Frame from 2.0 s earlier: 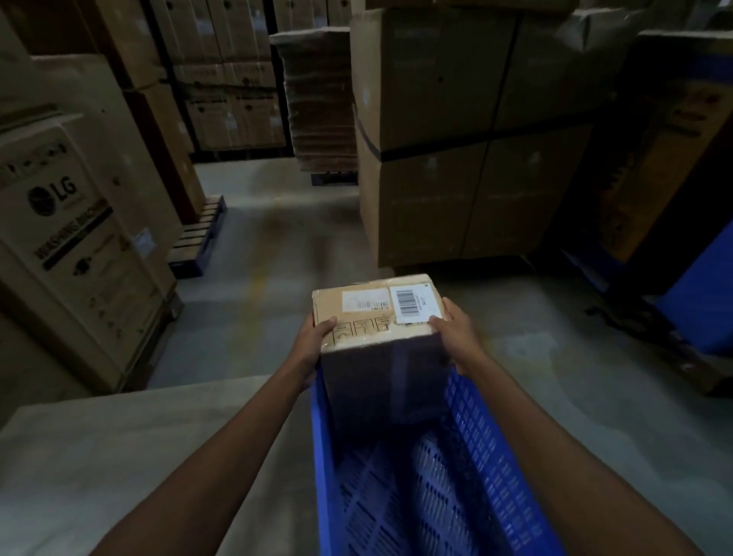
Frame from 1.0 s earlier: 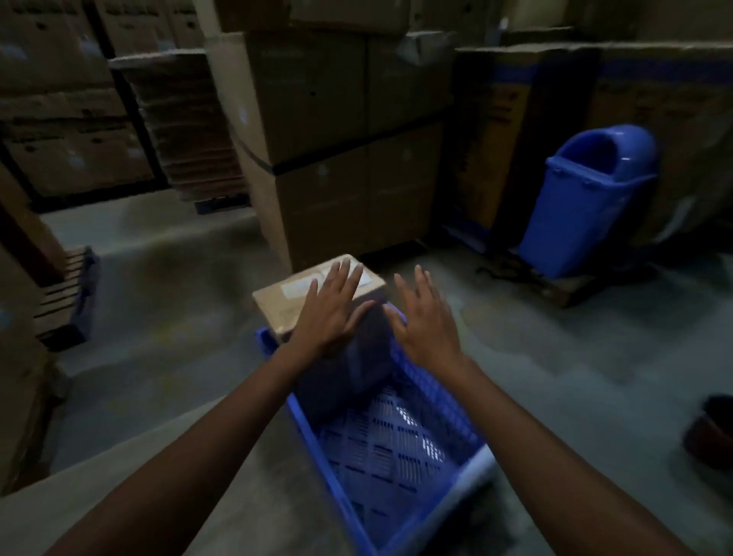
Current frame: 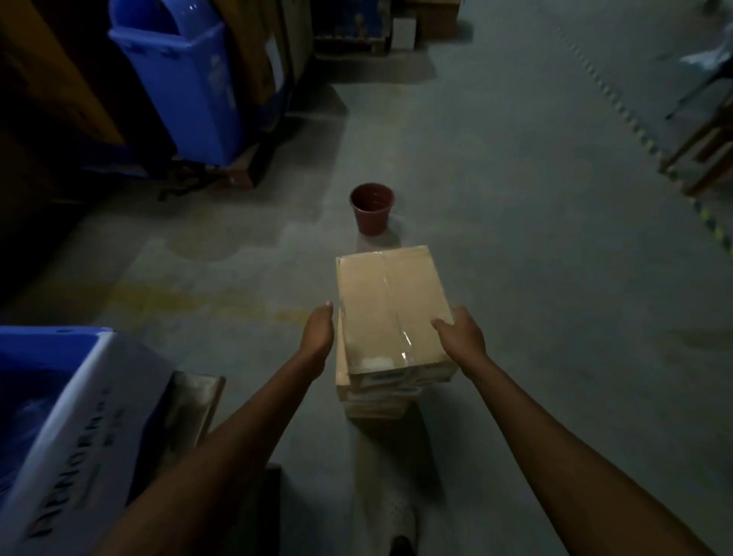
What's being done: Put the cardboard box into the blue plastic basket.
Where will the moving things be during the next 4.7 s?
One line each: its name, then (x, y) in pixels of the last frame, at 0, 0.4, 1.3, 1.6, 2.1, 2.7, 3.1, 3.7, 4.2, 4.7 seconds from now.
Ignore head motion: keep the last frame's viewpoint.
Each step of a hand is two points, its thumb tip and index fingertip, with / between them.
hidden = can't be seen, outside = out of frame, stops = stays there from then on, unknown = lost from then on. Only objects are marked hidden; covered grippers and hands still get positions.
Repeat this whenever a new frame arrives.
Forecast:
torn cardboard box with barcode label: (393, 315) (391, 310) outside outside outside outside outside outside outside outside
left hand: (329, 303)/(332, 308) (359, 344)/(350, 331) unknown
right hand: (431, 320)/(448, 315) (436, 343)/(442, 333) outside outside outside outside outside outside outside outside

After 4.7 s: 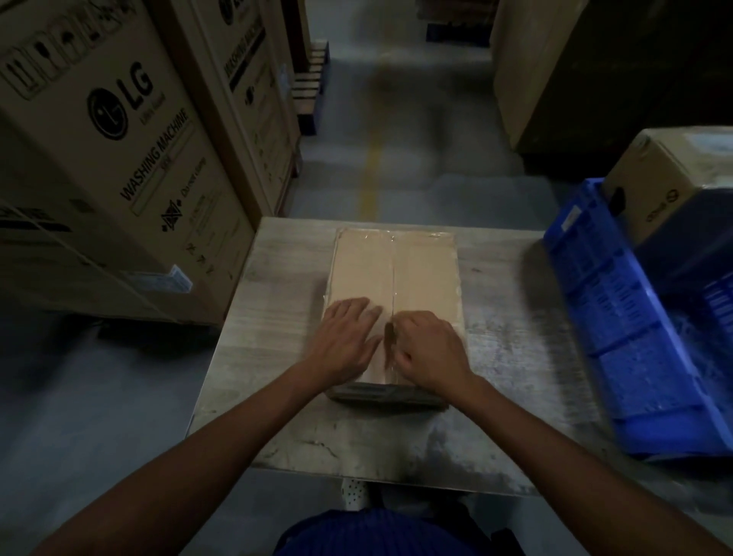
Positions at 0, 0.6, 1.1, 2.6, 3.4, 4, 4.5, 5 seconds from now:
torn cardboard box with barcode label: (393, 313) (392, 325) (390, 328) (394, 329) (396, 332) (399, 265) (393, 269) (393, 268)
left hand: (381, 334)/(375, 307) (380, 333)/(373, 297) (383, 325)/(374, 285) (392, 276)/(385, 242) (359, 237)/(335, 235) (336, 188)/(328, 199) (334, 240)/(331, 241) (383, 252)/(376, 228)
right hand: (398, 341)/(397, 323) (395, 335)/(399, 308) (387, 328)/(389, 297) (390, 268)/(391, 243) (413, 260)/(453, 250) (472, 192)/(478, 203) (454, 248)/(469, 248) (403, 252)/(405, 239)

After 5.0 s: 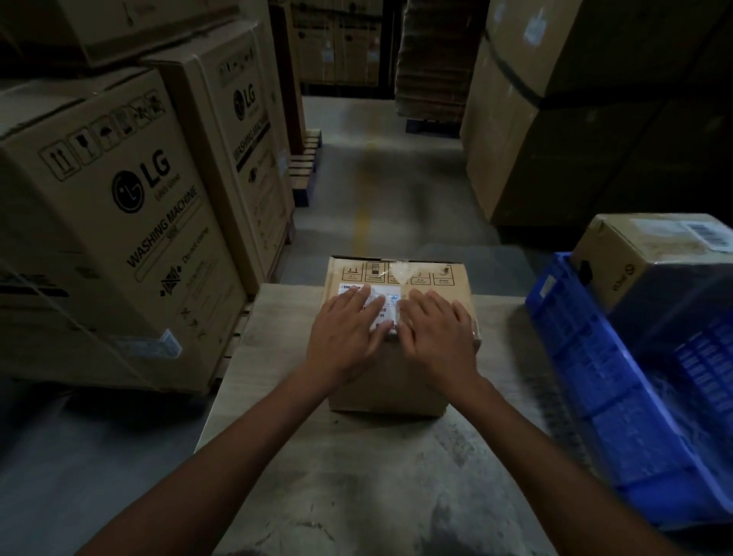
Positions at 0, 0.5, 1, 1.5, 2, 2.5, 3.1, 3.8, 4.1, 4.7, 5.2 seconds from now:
torn cardboard box with barcode label: (395, 335) (396, 335) (396, 333) (396, 334) (399, 344) (396, 361) (382, 380) (383, 381) (381, 383) (382, 392) (381, 393)
left hand: (387, 320)/(378, 297) (380, 294)/(373, 265) (392, 290)/(379, 254) (371, 272)/(353, 245) (368, 295)/(359, 287) (346, 347)/(337, 332) (347, 419)/(344, 387) (371, 413)/(360, 376) (367, 413)/(349, 372) (371, 416)/(363, 373) (374, 405)/(370, 366)
right hand: (405, 320)/(404, 307) (385, 304)/(389, 275) (396, 294)/(419, 260) (411, 290)/(443, 259) (434, 304)/(484, 270) (436, 361)/(453, 357) (404, 437)/(413, 409) (383, 423)/(399, 384) (389, 425)/(412, 385) (381, 418)/(375, 391) (376, 418)/(379, 383)

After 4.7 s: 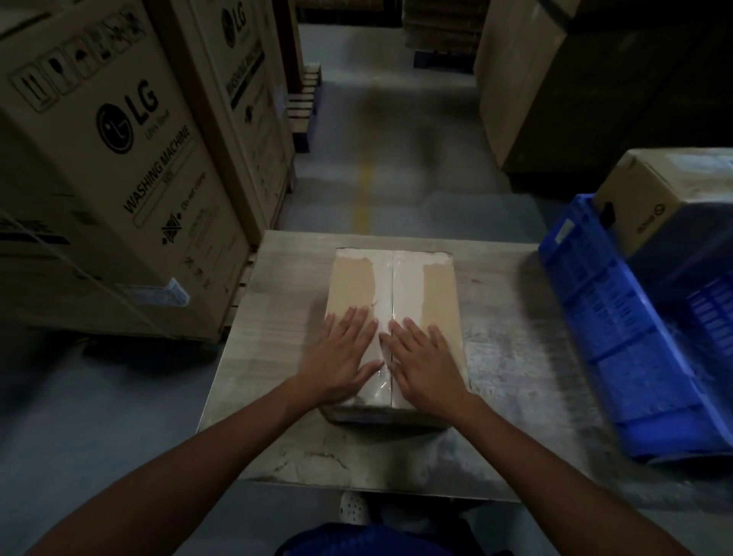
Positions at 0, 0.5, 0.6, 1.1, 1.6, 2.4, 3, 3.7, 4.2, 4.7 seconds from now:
torn cardboard box with barcode label: (392, 335) (391, 336) (392, 337) (393, 337) (393, 339) (392, 340) (402, 287) (390, 289) stops
left hand: (382, 357)/(372, 317) (384, 347)/(380, 310) (384, 333)/(376, 294) (384, 327)/(375, 289) (388, 295)/(376, 256) (390, 287)/(350, 238) (362, 202)/(353, 208) (370, 269)/(363, 253) (381, 261)/(368, 223) (358, 242)/(319, 211)
right hand: (391, 360)/(385, 334) (387, 359)/(389, 326) (390, 346)/(401, 307) (396, 327)/(407, 291) (392, 301)/(403, 268) (394, 300)/(436, 248) (464, 202)/(480, 200) (400, 271)/(409, 245) (385, 257)/(396, 219) (443, 258)/(478, 242)

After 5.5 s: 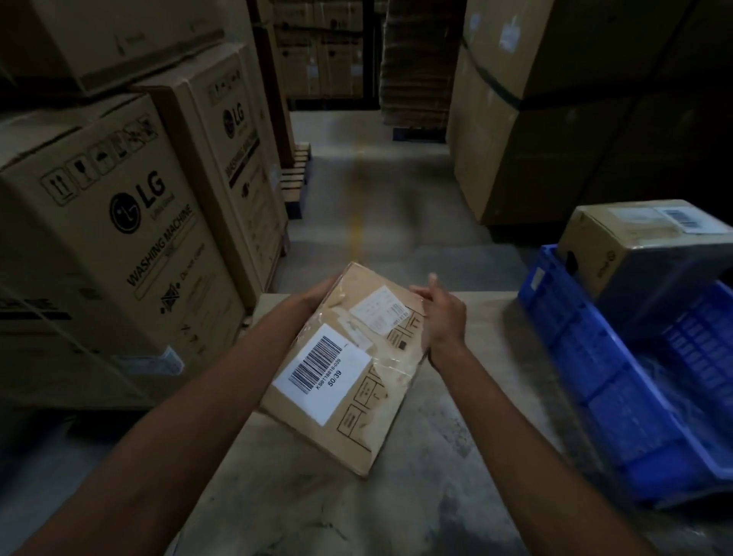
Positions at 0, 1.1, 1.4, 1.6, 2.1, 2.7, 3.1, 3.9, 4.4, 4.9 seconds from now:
torn cardboard box with barcode label: (349, 365) (397, 359) (397, 358) (396, 359) (398, 362) (397, 364) (395, 363) (414, 329) (413, 340) (416, 301)
left hand: (343, 268)/(358, 294) (369, 359)/(363, 314) (392, 375)/(384, 339) (393, 376)/(386, 339) (394, 345)/(389, 308) (387, 301)/(385, 283) (367, 269)/(375, 297) (368, 284)/(384, 285) (349, 279)/(368, 301) (367, 263)/(397, 271)
right hand: (429, 279)/(409, 294) (418, 358)/(431, 329) (400, 377)/(404, 349) (399, 380)/(402, 350) (400, 344)/(404, 313) (408, 302)/(406, 292) (427, 284)/(422, 296) (468, 284)/(464, 294) (483, 270)/(465, 289) (475, 264)/(444, 280)

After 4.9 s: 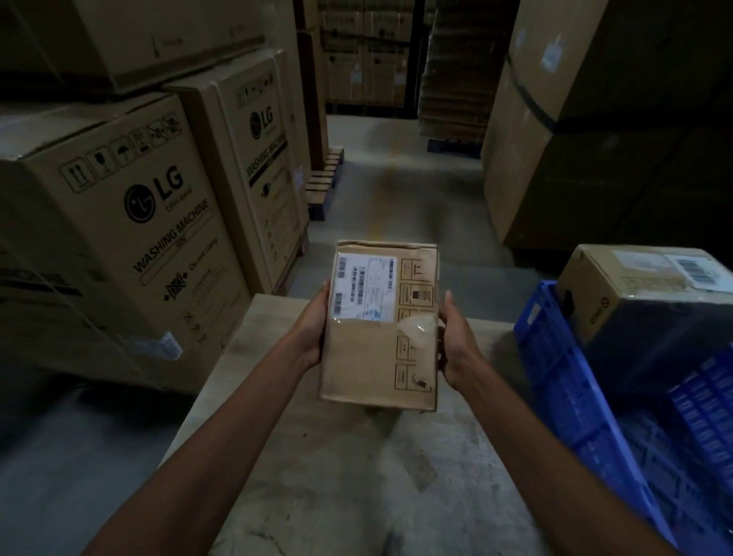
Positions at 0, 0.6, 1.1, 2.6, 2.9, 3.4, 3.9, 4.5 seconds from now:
torn cardboard box with barcode label: (381, 326) (366, 384) (362, 387) (370, 388) (369, 390) (374, 358) (377, 335) (414, 330)
left hand: (334, 281)/(365, 293) (309, 378)/(341, 381) (353, 392)/(357, 370) (368, 324)/(368, 299) (372, 334)/(355, 295) (371, 313)/(360, 282) (318, 308)/(307, 289) (374, 287)/(362, 258)
right hand: (445, 295)/(414, 307) (406, 393)/(389, 404) (352, 408)/(357, 379) (378, 329)/(386, 304) (377, 335)/(390, 307) (440, 299)/(444, 311) (367, 326)/(430, 303) (474, 302)/(520, 285)

